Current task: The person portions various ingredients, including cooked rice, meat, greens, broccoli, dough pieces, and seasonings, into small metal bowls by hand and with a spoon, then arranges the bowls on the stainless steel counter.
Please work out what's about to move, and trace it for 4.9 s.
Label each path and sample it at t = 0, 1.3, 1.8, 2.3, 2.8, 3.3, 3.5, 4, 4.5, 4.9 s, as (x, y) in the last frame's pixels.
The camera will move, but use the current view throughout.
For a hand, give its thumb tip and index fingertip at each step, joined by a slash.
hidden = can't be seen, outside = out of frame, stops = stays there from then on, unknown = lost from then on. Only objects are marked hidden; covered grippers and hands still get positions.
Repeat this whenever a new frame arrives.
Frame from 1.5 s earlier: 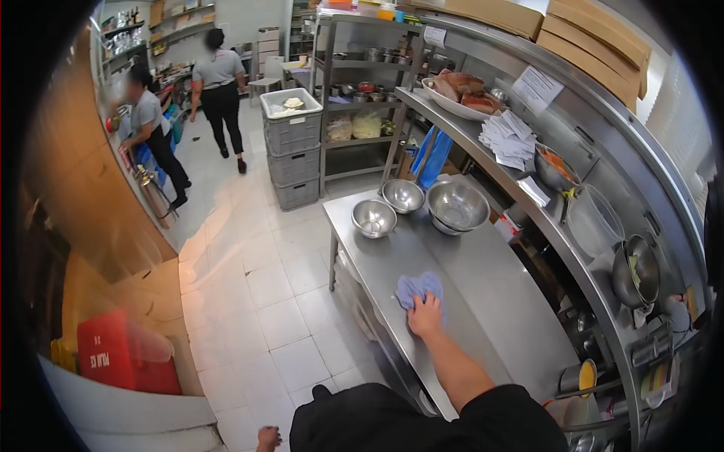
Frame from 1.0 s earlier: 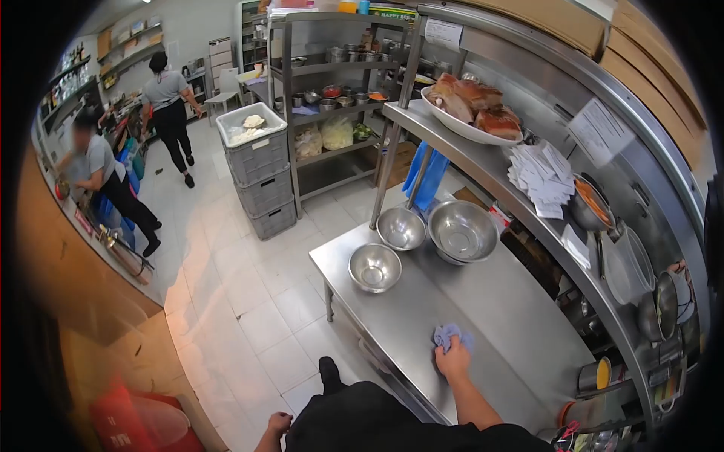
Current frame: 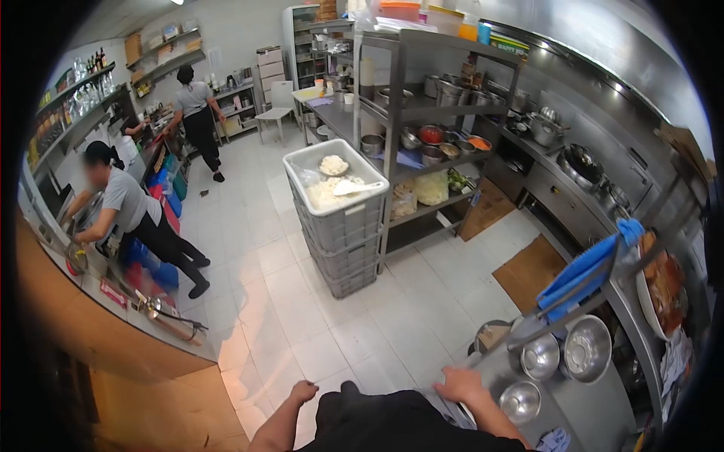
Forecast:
metal bowl of cooked rice: (333, 166) (335, 164) (328, 163) (319, 161) (362, 179) (432, 403) outside outside hidden hidden
left hand: (320, 385)/(316, 387) (328, 163)/(329, 166) unknown
right hand: (437, 381)/(450, 369) (342, 357)/(330, 368) unknown

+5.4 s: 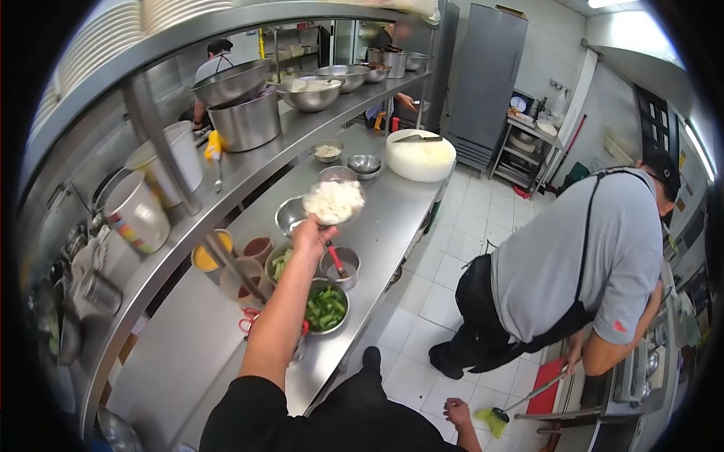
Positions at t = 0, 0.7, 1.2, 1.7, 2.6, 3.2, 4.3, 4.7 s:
metal bowl of cooked rice: (335, 201) hidden hidden hidden (295, 178) stops
metal bowl of pink raw meat: (337, 175) (337, 175) (339, 180) (342, 172) (209, 382) (209, 360) stops
metal bowl of diced meat: (364, 164) (364, 164) (364, 164) (364, 164) (367, 184) (371, 203) (389, 338) (377, 346)
metal bowl of shredded yellow-green vegetables: hidden (366, 184) (366, 184) (366, 184) (374, 196) (368, 215) stops
left hand: (318, 212)/(324, 209) (301, 175)/(301, 179) (333, 182)/(330, 186) (336, 180)/(336, 186) (215, 394)/(217, 392) (270, 309)/(261, 308) (387, 338)/(380, 335) (377, 348)/(368, 345)
right hand: (447, 400)/(446, 399) (452, 347)/(454, 351) (443, 289)/(444, 288) (420, 192)/(415, 192) (371, 187)/(367, 187) (389, 197)/(383, 193) (371, 298)/(366, 297) (345, 306)/(340, 305)

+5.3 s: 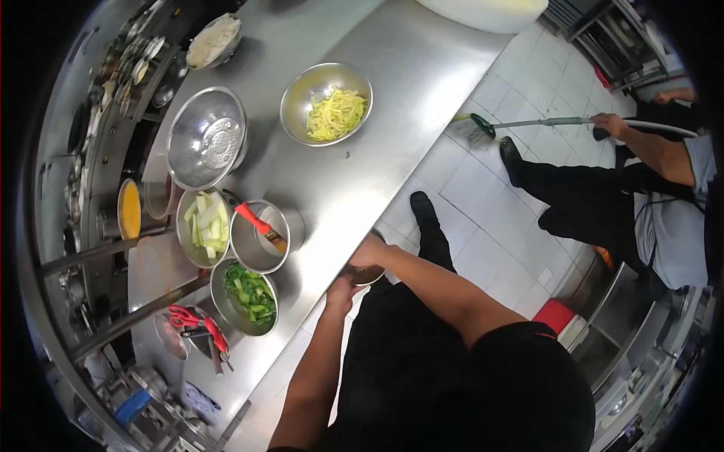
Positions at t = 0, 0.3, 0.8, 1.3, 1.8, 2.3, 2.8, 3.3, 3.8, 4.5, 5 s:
metal bowl of diced meat: (364, 271) (407, 243) (428, 115) (329, 26) stops
metal bowl of shredded yellow-green vegetables: (326, 104) (326, 104) (326, 104) (326, 104) (325, 129) (422, 234) (397, 211) (382, 222) (377, 249) (381, 244) (446, 226)
left hand: (352, 273)/(353, 264) (389, 255)/(388, 238) (393, 163)/(388, 160) (340, 139)/(339, 148) (336, 157)/(336, 153) (410, 251)/(406, 243) (392, 225)/(385, 221) (371, 229)/(373, 226) (365, 263)/(363, 259) (368, 254)/(369, 250) (423, 233)/(419, 222)
right hand: (343, 249)/(334, 245) (419, 238)/(411, 224) (486, 96)/(470, 96) (456, 16)/(442, 26) (387, 141)/(384, 131) (385, 121)/(380, 114) (400, 107)/(395, 101) (373, 211)/(370, 205) (353, 184)/(351, 175) (360, 207)/(356, 192) (460, 174)/(455, 176)

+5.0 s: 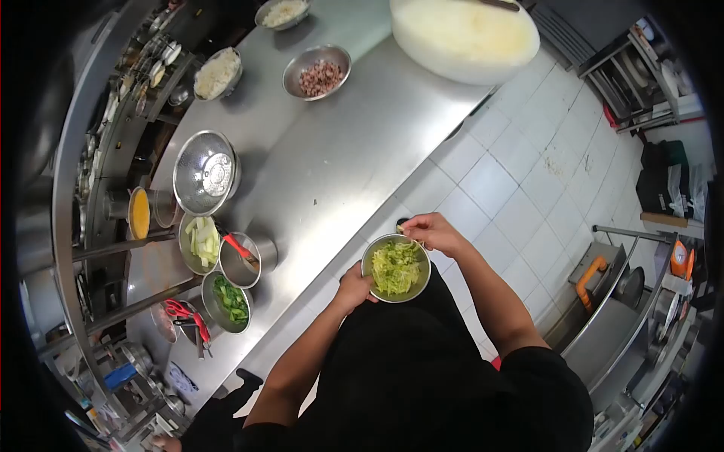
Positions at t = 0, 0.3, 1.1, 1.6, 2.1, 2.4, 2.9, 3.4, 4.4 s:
metal bowl of shredded yellow-green vegetables: (396, 268) (393, 223) (250, 113) stops
left hand: (372, 272)/(373, 261) (371, 242)/(371, 224) (305, 262)/(318, 266) (321, 372)/(326, 372) (279, 362)/(282, 359) (288, 362)/(293, 360) (256, 384)/(261, 382) (217, 381)/(221, 379) (208, 371)/(207, 367)
right hand: (406, 229)/(404, 229) (410, 223)/(403, 216) (336, 222)/(332, 213) (278, 385)/(264, 381) (236, 379)/(217, 383) (234, 380)/(213, 382) (226, 383)/(211, 377) (223, 375)/(219, 366) (224, 342)/(227, 333)

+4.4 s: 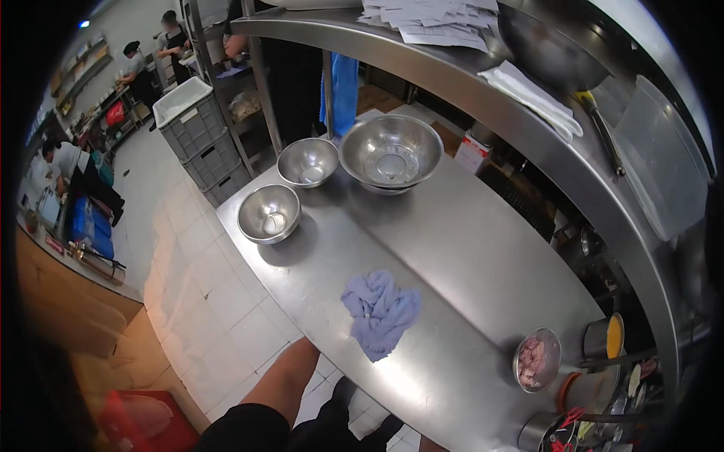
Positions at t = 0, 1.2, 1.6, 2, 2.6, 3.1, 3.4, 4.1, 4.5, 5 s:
round white plate: hidden (317, 421) outside outside outside (598, 444) (598, 445) (598, 445) (598, 445) hidden
small square white dish: hidden outside outside outside outside (614, 440) (614, 440) (614, 440) (614, 440) hidden
left hand: (340, 304)/(338, 296) (282, 432)/(278, 407) outside outside outside outside/(596, 450) outside outside outside outside
right hand: (438, 389)/(444, 387) outside outside outside outside outside outside outside outside (364, 428)/(353, 402)

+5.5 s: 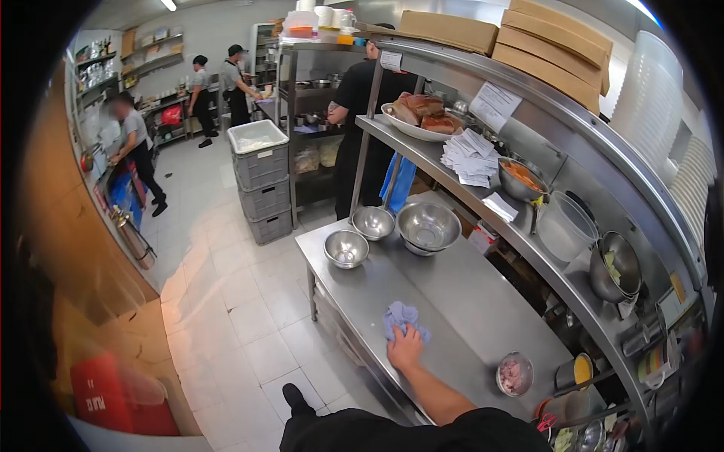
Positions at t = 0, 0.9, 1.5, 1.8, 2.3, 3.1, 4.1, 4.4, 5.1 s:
blue-purple cloth: (404, 321) (401, 303) (392, 278) stops
small empty metal bowl: (372, 223) (372, 223) (372, 223) (372, 223) (375, 228) (372, 219) (334, 200) (313, 208) (333, 196)
left hand: (276, 447)/outside (261, 343)/(258, 343) (255, 297)/(250, 300) (250, 292)/(246, 293) (246, 283)/(239, 278) (258, 292)/(254, 293) (313, 185)/(319, 198) (294, 186)/(305, 188) (323, 172)/(327, 174)
right hand: (390, 338)/(397, 322) (387, 301)/(396, 302) (379, 228)/(390, 230) (363, 214)/(374, 212) (352, 222)/(360, 225) (358, 214)/(359, 215) (332, 187)/(334, 185) (301, 171)/(304, 161) (332, 185)/(333, 190)

